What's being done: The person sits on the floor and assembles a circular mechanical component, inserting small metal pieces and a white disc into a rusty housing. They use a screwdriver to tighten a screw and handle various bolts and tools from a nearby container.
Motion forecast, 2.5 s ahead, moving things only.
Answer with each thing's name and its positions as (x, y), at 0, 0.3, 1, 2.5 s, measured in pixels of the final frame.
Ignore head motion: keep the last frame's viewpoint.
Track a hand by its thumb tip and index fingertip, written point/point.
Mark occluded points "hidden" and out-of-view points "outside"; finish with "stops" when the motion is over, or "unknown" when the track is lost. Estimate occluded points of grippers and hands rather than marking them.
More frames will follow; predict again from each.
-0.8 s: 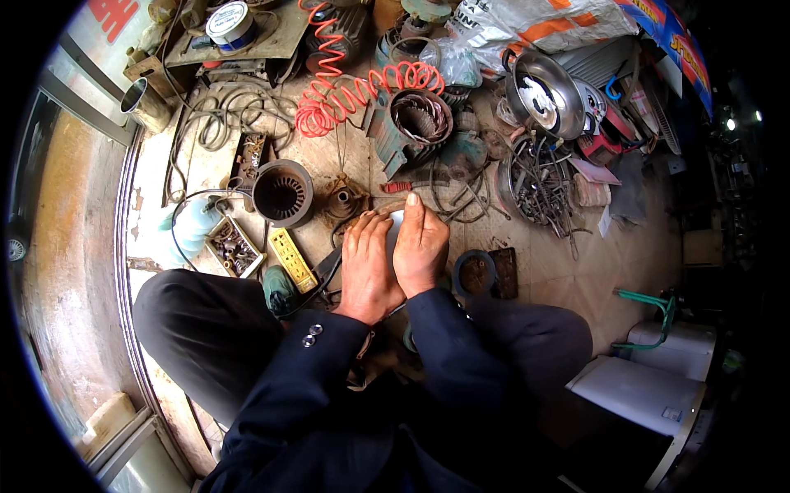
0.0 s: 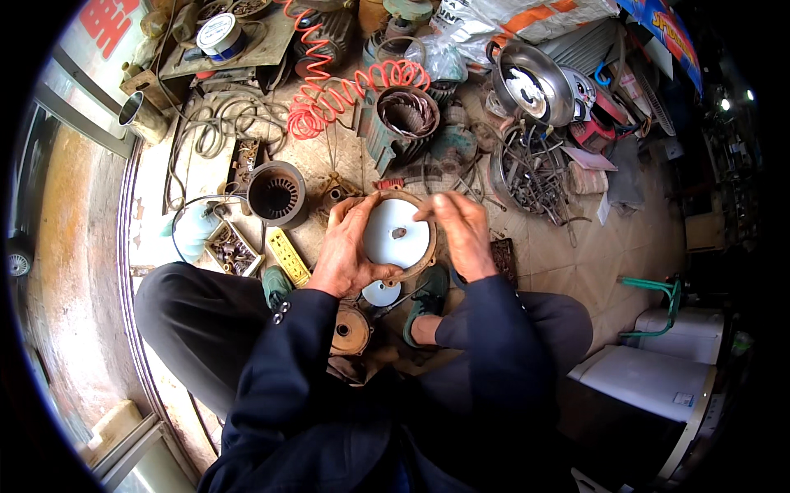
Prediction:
white disc: (397, 233) (381, 239) (396, 233) (381, 239)
left hand: (393, 276)/(376, 193) (382, 270)/(379, 191) (394, 275)/(374, 197) (392, 284)/(355, 198)
right hand: (439, 195)/(422, 212) (371, 201)/(374, 228) (475, 175)/(450, 198) (471, 282)/(472, 279)

